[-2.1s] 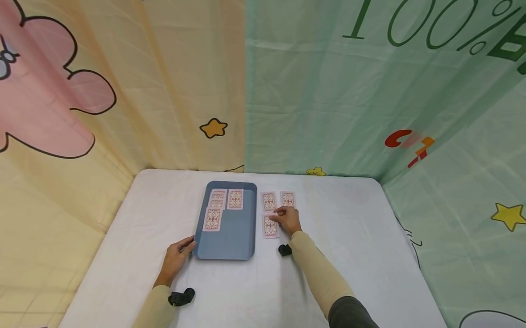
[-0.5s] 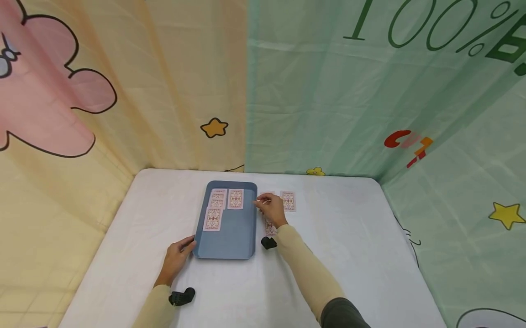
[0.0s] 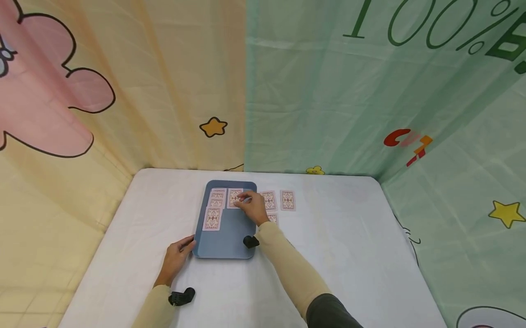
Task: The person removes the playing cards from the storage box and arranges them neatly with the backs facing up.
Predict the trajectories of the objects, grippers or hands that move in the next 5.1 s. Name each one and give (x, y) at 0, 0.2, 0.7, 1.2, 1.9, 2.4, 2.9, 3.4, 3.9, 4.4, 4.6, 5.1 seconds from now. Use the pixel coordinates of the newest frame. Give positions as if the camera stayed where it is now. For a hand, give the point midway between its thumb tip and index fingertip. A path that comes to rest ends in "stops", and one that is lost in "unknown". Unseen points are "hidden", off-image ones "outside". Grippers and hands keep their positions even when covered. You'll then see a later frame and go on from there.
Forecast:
pink-backed playing card: (213, 219) (213, 219) (213, 219) (213, 219) (212, 220) (213, 223) (213, 224) (216, 223) (224, 223) (238, 224) (245, 223) (264, 223)
right hand: (233, 201) (227, 202) (216, 209) (213, 212) (211, 214) (212, 216) (212, 215) (215, 212) (223, 212) (236, 214) (243, 213) (262, 212)

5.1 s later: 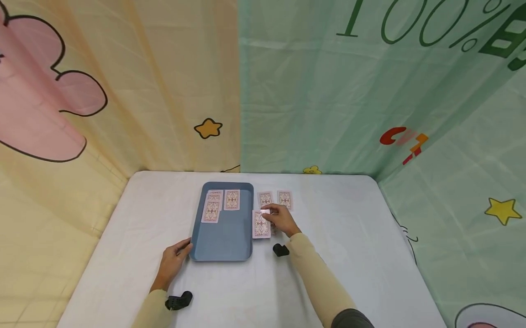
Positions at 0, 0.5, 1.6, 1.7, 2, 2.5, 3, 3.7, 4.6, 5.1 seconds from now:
pink-backed playing card: (261, 224) (279, 224) (287, 227) stops
right hand: (259, 213) (278, 213) (287, 218) (287, 218) (288, 217) (285, 214) (267, 205) (235, 202) (214, 206) (211, 204)

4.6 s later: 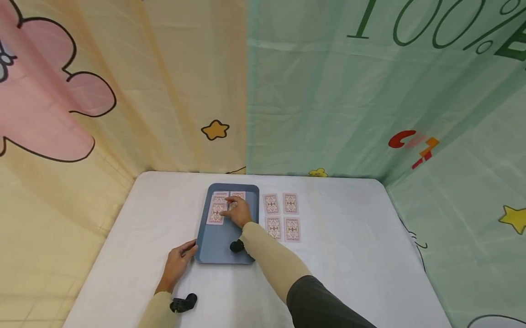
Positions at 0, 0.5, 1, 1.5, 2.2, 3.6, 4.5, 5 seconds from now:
pink-backed playing card: (216, 213) (216, 213) (215, 214) (216, 215) (216, 216) (238, 224) (257, 236) (271, 243)
right hand: (220, 208) (217, 206) (215, 209) (216, 210) (216, 207) (237, 213) (255, 224) (270, 232)

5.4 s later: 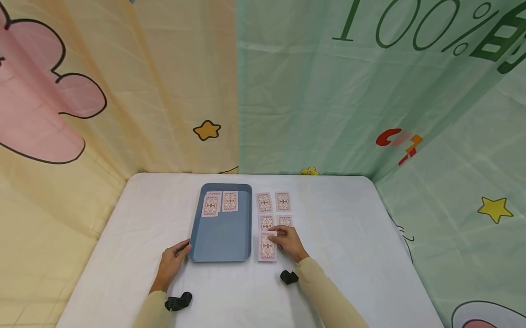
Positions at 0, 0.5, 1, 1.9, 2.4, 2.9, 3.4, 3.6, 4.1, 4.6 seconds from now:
right hand: (267, 236) (268, 244) (269, 246) (270, 243) (262, 234) (236, 214) (216, 203) (213, 200) stops

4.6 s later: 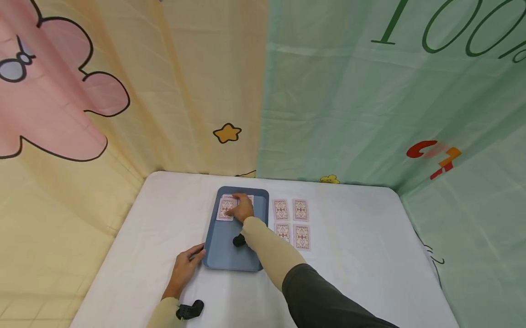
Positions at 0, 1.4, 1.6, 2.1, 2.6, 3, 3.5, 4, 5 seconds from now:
pink-backed playing card: (226, 210) (224, 221) (228, 224) (244, 233) (258, 241) (269, 245) (290, 254) (305, 266) (305, 268)
right hand: (227, 206) (223, 211) (226, 212) (241, 220) (255, 228) (266, 232) (288, 242) (302, 253) (305, 255)

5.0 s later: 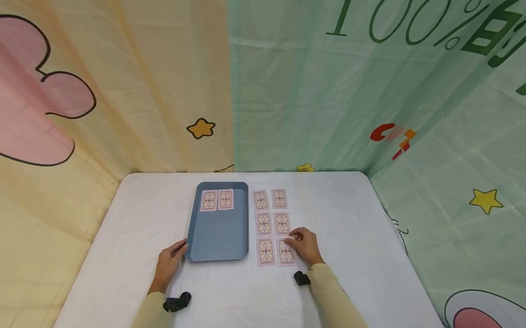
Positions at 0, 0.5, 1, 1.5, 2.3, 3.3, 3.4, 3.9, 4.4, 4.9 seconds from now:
pink-backed playing card: (209, 200) (209, 200) (209, 200) (209, 200) (209, 200) (206, 208) (206, 209) (206, 211) (213, 212) (226, 219)
right hand: (286, 240) (277, 229) (247, 211) (226, 202) (210, 195) (205, 203) (205, 204) (204, 204) (212, 203) (223, 209)

